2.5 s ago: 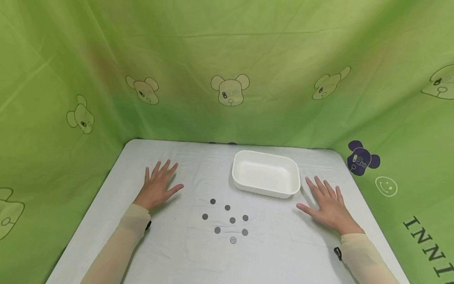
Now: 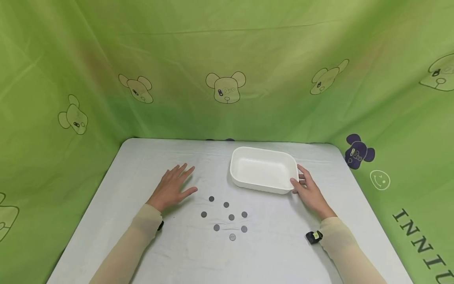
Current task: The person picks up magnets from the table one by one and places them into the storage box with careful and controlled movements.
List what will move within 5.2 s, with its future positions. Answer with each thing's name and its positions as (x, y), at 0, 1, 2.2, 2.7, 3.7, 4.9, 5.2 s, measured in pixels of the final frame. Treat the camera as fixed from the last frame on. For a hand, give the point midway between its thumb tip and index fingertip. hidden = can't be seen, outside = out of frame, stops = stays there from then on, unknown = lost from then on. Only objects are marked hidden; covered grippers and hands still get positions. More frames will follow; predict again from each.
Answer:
small round dark gray magnet: (211, 199) (211, 199) (211, 198) (212, 199) (217, 190) (237, 170) (241, 168)
left hand: (207, 178) (222, 189) (224, 200) (225, 200) (229, 191) (248, 170) (253, 168)

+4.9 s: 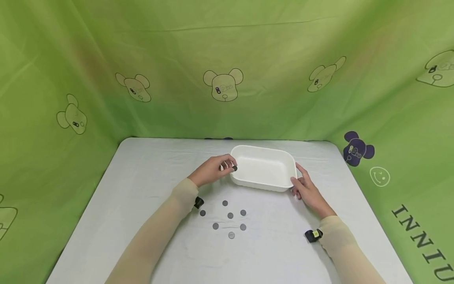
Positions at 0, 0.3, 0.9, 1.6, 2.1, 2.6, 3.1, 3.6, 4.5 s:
small round dark gray magnet: (235, 168) (239, 166) (249, 164) (255, 166) (256, 167) (254, 168) stops
left hand: (246, 168) (251, 166) (261, 165) (267, 167) (268, 168) (267, 168) stops

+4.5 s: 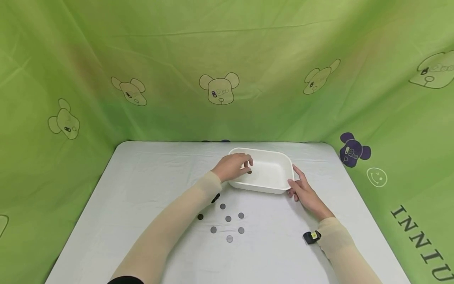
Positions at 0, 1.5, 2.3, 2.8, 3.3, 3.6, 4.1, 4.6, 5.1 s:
left hand: (263, 168) (237, 191) (234, 203) (235, 206) stops

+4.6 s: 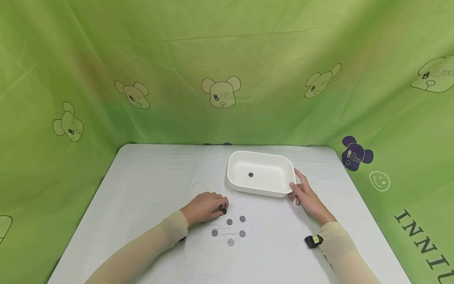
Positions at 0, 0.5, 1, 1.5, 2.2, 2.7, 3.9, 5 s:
small round dark gray magnet: (224, 211) (224, 210) (225, 202) (228, 185) (236, 171) (241, 169) (250, 176) (249, 178)
left hand: (236, 212) (235, 210) (236, 202) (239, 186) (247, 172) (253, 170) (262, 177) (261, 179)

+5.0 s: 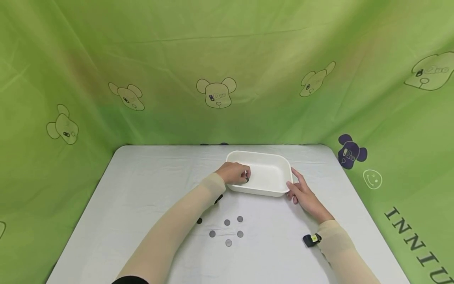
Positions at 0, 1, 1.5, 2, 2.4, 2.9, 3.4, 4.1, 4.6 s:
left hand: (259, 179) (258, 179) (260, 176) (258, 170) (247, 173) (230, 181) (219, 191) (213, 207) (214, 216)

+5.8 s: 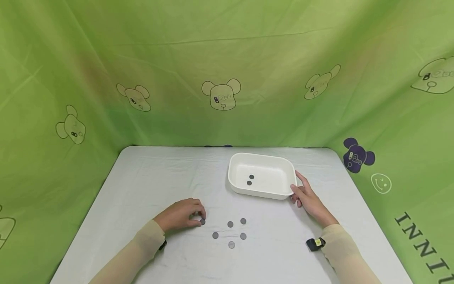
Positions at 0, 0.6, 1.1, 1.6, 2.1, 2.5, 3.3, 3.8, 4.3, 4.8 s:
small round dark gray magnet: (203, 222) (203, 222) (203, 223) (203, 224) (204, 223) (206, 222) (211, 207) (214, 199) (219, 191) (224, 184)
left hand: (214, 222) (214, 223) (215, 223) (214, 224) (215, 224) (216, 222) (221, 209) (225, 200) (230, 192) (236, 184)

